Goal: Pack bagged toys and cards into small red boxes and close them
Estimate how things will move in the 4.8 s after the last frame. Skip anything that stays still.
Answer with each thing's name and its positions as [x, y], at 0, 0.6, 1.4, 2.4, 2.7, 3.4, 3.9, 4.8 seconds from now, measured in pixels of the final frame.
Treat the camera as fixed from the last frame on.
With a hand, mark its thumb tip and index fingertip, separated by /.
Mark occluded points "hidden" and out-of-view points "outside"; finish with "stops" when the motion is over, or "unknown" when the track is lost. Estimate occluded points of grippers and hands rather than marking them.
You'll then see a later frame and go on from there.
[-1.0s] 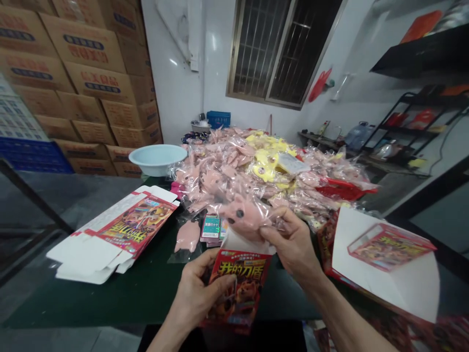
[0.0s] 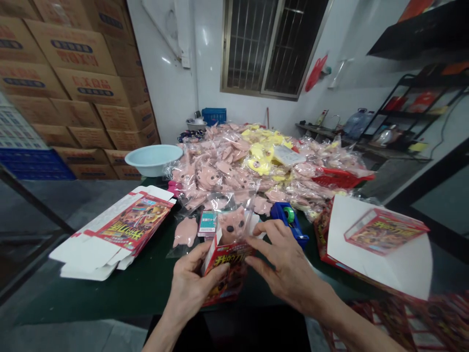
small red printed box: [226, 269] [226, 270] [222, 267] [182, 309] [184, 303] [186, 303] [185, 305] [228, 274]
bagged pink pig toy: [234, 226] [228, 233] [218, 254] hidden hidden hidden hidden hidden
bunch of teal game cards: [208, 222] [208, 222] [208, 222] [208, 222] [209, 222] [228, 220] [229, 222] [237, 251]
left hand: [226, 265]/[221, 245] [228, 267]/[223, 250] [228, 286]/[227, 264] [179, 321]/[183, 292] [180, 316]/[184, 290] [181, 314]/[185, 290] [180, 317]/[186, 292] [223, 291]/[226, 273]
right hand: [249, 254]/[242, 243] [249, 251]/[245, 238] [236, 244]/[238, 250] [205, 236]/[204, 227] [208, 224]/[212, 231] [225, 235]/[229, 227] [225, 224]/[225, 231] [264, 247]/[253, 242]

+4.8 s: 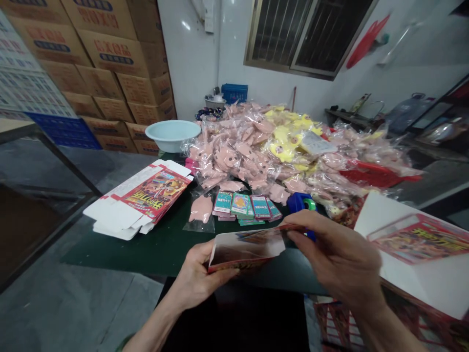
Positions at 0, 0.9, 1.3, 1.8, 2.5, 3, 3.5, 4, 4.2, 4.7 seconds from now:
small red printed box: [245, 254] [243, 239] [250, 241] [251, 240] [255, 246] [251, 244] [253, 244] [252, 243] [250, 239] [250, 239]
bunch of teal game cards: [260, 234] [244, 229] hidden hidden hidden hidden hidden hidden hidden hidden
left hand: [239, 269]/[243, 252] [233, 248]/[219, 226] [223, 236]/[230, 232] [228, 228]/[229, 237] [231, 238]/[240, 231] [232, 242]/[241, 230] [242, 256]/[249, 239] [245, 246]/[248, 238] stops
right hand: [294, 235]/[284, 228] [269, 240]/[279, 220] [276, 248]/[269, 238] [279, 249]/[274, 238] [279, 248]/[272, 237] [276, 259]/[272, 242] [274, 264]/[272, 244] [297, 255]/[309, 232] [332, 229]/[330, 226] [325, 217]/[323, 218]

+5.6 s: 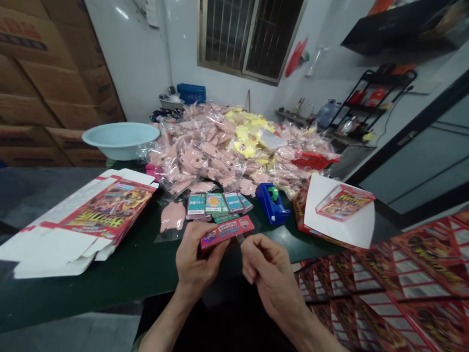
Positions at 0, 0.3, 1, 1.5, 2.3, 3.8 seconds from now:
small red printed box: [226, 233] [228, 236] [228, 232] [232, 237] [226, 235] [302, 246]
piece of clear tape: [240, 239] [232, 241] [228, 239] [232, 246] [230, 241] hidden
left hand: [224, 238]/[218, 227] [225, 244]/[222, 233] [222, 238]/[226, 227] [224, 245]/[226, 235] [224, 241]/[222, 231] [256, 246]/[278, 230]
right hand: [248, 243]/[248, 260] [236, 242]/[240, 258] [232, 241]/[238, 254] [234, 247]/[242, 261] [232, 241]/[239, 256] [321, 250]/[306, 232]

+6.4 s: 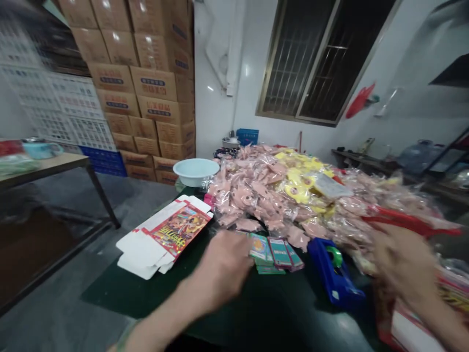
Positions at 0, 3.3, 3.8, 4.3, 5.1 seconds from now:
small red printed box: [170, 231] hidden hidden [303, 288] [295, 295]

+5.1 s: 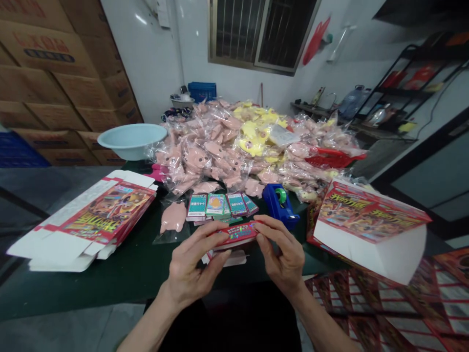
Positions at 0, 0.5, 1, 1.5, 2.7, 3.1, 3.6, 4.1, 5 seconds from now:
small red printed box: [233, 240] [240, 236] [236, 233] [228, 235] [228, 234] [226, 235] [225, 235] [230, 234] [224, 246]
piece of clear tape: hidden hidden hidden [288, 210] [273, 242] [236, 245] [231, 235] [234, 234] hidden
left hand: [222, 251]/[230, 238] [232, 246]/[227, 226] [230, 236]/[227, 225] [220, 237]/[219, 229] [219, 238]/[219, 229] [221, 238]/[216, 223] [222, 240]/[215, 225] [221, 241]/[236, 226] [212, 249]/[197, 216]
right hand: [262, 237]/[255, 227] [244, 243]/[266, 217] [246, 242]/[253, 227] [293, 209]/[294, 213] [275, 241]/[272, 249] [242, 244]/[266, 212] [235, 229]/[253, 219] [234, 236]/[255, 219] [251, 236]/[249, 228]

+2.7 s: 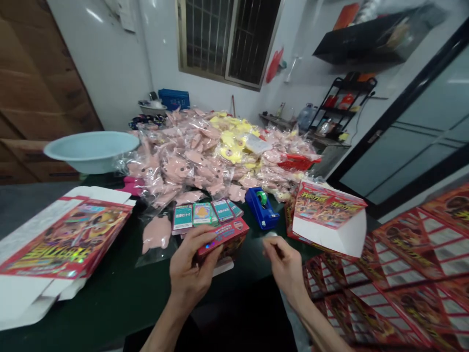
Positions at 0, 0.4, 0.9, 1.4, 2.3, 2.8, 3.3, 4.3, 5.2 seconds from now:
small red printed box: [222, 241] [220, 241] [219, 241] [225, 240] [219, 253] [201, 251] [185, 249] [220, 253] hidden
bagged pink pig toy: hidden hidden hidden hidden hidden [202, 155] [207, 154] [235, 220] hidden
piece of clear tape: [261, 242] [232, 249] [226, 240] [227, 239] hidden hidden hidden hidden hidden
left hand: [213, 246]/[213, 237] [214, 245]/[209, 231] [216, 247]/[209, 233] [216, 248]/[230, 231] [205, 259]/[186, 228] unknown
right hand: [263, 240]/[261, 248] [238, 246]/[255, 213] [230, 234]/[243, 222] [228, 241]/[243, 222] [246, 237]/[242, 231] [204, 151]/[202, 154] [209, 160]/[211, 150] [246, 227]/[230, 183] [211, 225]/[205, 216]

